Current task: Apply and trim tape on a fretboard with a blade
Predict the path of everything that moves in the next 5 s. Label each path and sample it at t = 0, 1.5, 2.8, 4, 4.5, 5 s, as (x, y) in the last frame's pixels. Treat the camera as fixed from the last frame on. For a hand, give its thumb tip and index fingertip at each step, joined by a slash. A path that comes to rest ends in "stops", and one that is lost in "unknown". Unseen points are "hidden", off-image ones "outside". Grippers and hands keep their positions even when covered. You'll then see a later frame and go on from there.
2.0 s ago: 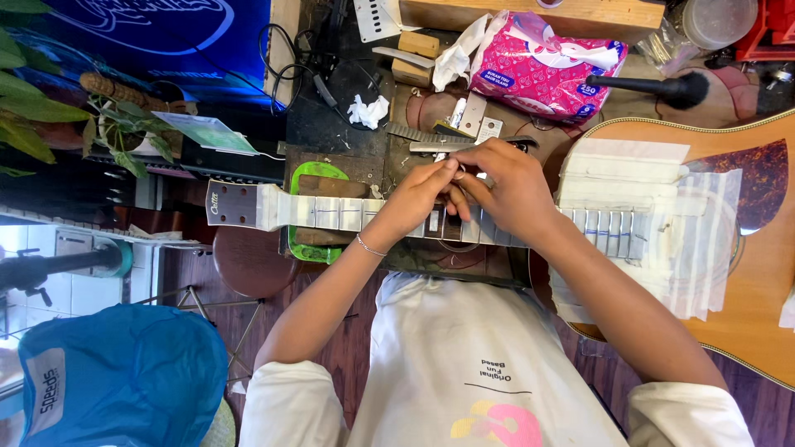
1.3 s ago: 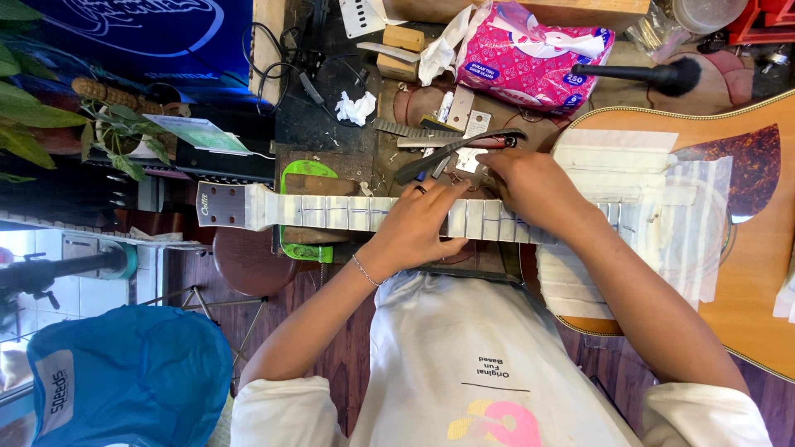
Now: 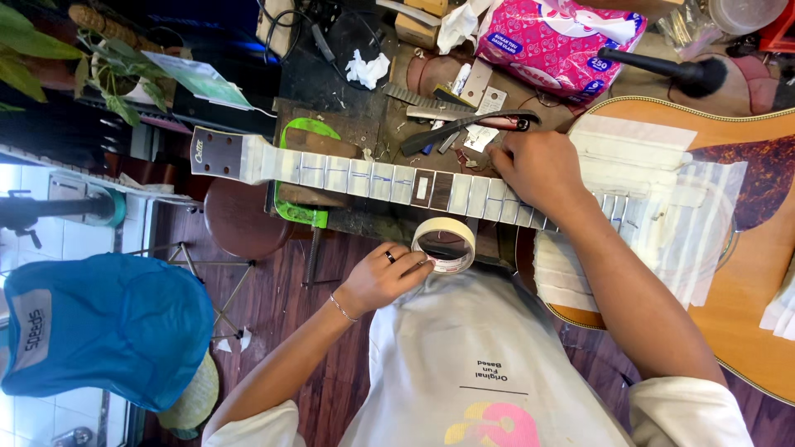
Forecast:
roll of masking tape: (443, 245) (432, 189) (440, 219) (424, 244) (437, 240) (435, 248)
left hand: (424, 263)/(429, 266) (387, 222)/(388, 180) (400, 238)/(408, 226) (422, 206)/(429, 200) (437, 220)/(430, 219) (456, 168)/(447, 171)
right hand: (495, 150)/(512, 161) (476, 201)/(462, 182) (471, 222)/(468, 196) (417, 262)/(417, 286) (420, 258)/(424, 283) (430, 237)/(416, 258)

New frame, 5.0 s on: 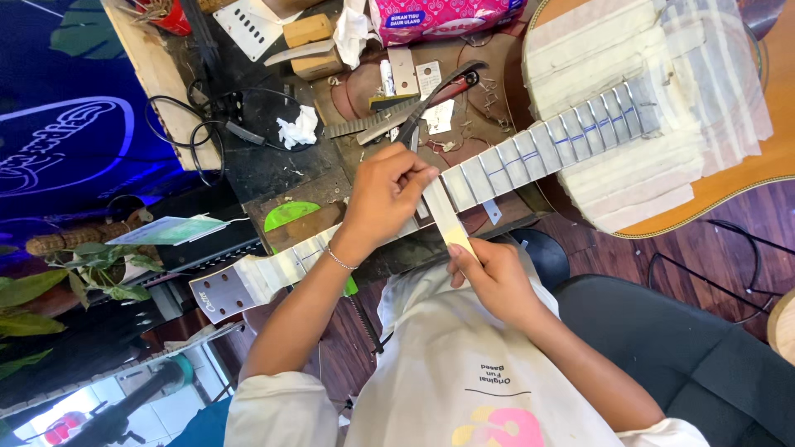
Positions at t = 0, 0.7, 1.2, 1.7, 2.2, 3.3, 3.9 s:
left hand: (433, 169)/(427, 177) (434, 165)/(434, 167) (434, 165)/(431, 170) (438, 185)/(430, 176) (438, 171)/(431, 171) (439, 200)/(432, 178) (430, 169)/(423, 178)

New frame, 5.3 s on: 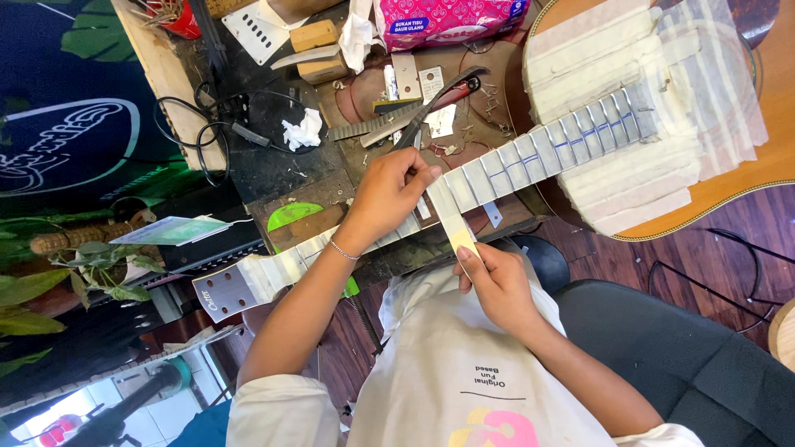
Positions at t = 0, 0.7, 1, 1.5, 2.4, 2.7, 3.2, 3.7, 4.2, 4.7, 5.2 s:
roll of masking tape: (467, 251) (468, 251) (465, 250) (465, 249) (470, 248) (471, 248) (471, 247) (468, 243) (467, 245) (466, 243) (445, 253)
left hand: (435, 172)/(425, 180) (435, 172)/(425, 182) (435, 172)/(425, 181) (436, 178)/(427, 183) (452, 210)/(438, 178) (448, 190)/(442, 178) (451, 200)/(431, 178) (462, 219)/(436, 176) (437, 183)/(434, 183) (434, 183)/(431, 175) (451, 256)/(451, 246)
right hand: (462, 249)/(456, 279) (463, 248)/(456, 278) (460, 248)/(455, 278) (461, 250)/(457, 278) (461, 253)/(459, 279) (461, 254)/(460, 281) (459, 252)/(461, 279) (458, 251)/(461, 281) (459, 251)/(459, 277) (474, 253)/(470, 265) (489, 212)/(499, 206)

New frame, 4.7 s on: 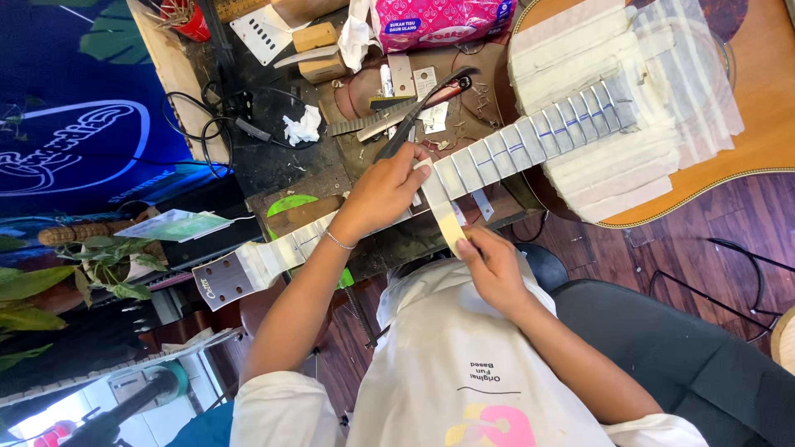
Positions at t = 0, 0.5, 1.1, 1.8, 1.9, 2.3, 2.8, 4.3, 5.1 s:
roll of masking tape: (456, 230) (438, 240) (459, 237) (444, 249) (423, 245) (433, 237) stops
flat steel cutter blade: (483, 206) (475, 216) (462, 230) (445, 231) (451, 232) (437, 244) (376, 217) (390, 116) (393, 119)
left hand: (425, 170)/(423, 164) (442, 243)/(442, 233) (460, 246)/(459, 261) (460, 257)/(455, 263) (446, 248)/(441, 254) (446, 246)/(443, 240) (377, 214)/(372, 215) (392, 102)/(387, 112) (397, 105)/(393, 115)
right hand: (465, 240)/(461, 252) (482, 206)/(492, 200) (506, 226)/(486, 222) (481, 227)/(464, 226) (487, 233)/(472, 230) (462, 256)/(445, 248) (435, 209)/(431, 150) (437, 213)/(424, 146) (436, 209)/(423, 144)

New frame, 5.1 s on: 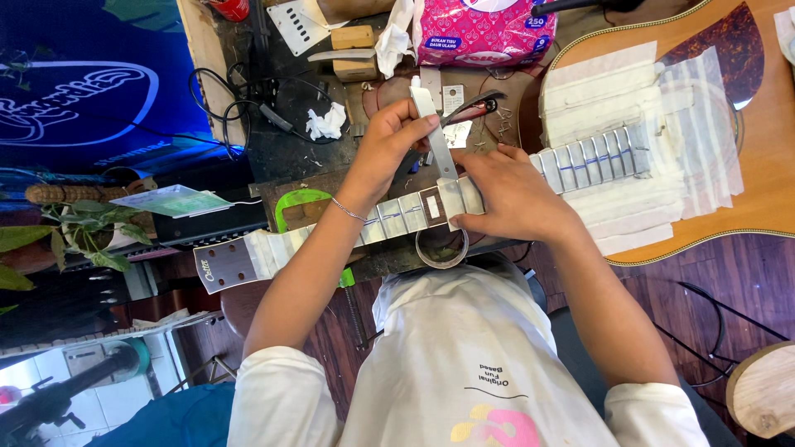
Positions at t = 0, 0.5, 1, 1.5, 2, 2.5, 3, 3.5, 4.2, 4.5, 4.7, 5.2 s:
flat steel cutter blade: (434, 130) (394, 170) (300, 410) outside outside (393, 249) (479, 204) (466, 195) (464, 192) (467, 193) (473, 206) (482, 234)
left hand: (438, 117)/(432, 126) (390, 162)/(388, 167) (296, 405)/(301, 409) outside (280, 442)/outside (381, 231)/(379, 246) (442, 169)/(441, 152) (439, 161)/(445, 145) (440, 155)/(446, 143) (440, 155)/(446, 144) stops
right hand: (457, 222)/(452, 157) (427, 225)/(412, 199) (318, 391)/(338, 394) outside outside/(323, 437) (416, 266)/(419, 263) (495, 230)/(485, 200) (480, 220)/(471, 183) (481, 218)/(470, 183) (486, 216)/(469, 184) (489, 227)/(472, 193) (502, 261)/(488, 227)

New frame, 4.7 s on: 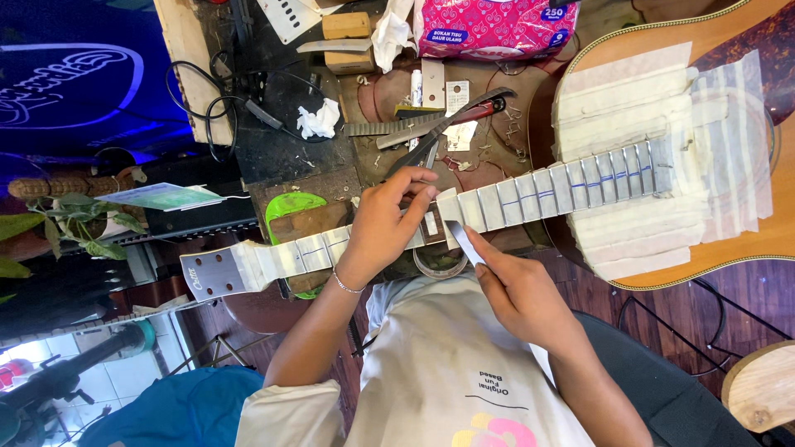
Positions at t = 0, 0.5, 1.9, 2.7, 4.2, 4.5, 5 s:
flat steel cutter blade: (466, 245) (475, 270) (481, 272) (452, 220) (461, 254) stops
left hand: (428, 189)/(436, 178) (427, 193)/(432, 180) (443, 203)/(434, 201) (422, 164)/(434, 175) (453, 262)/(470, 214) stops
right hand: (482, 269)/(465, 230) (495, 301)/(481, 264) (497, 299)/(488, 262) (458, 262)/(450, 230) (471, 296)/(462, 266) stops

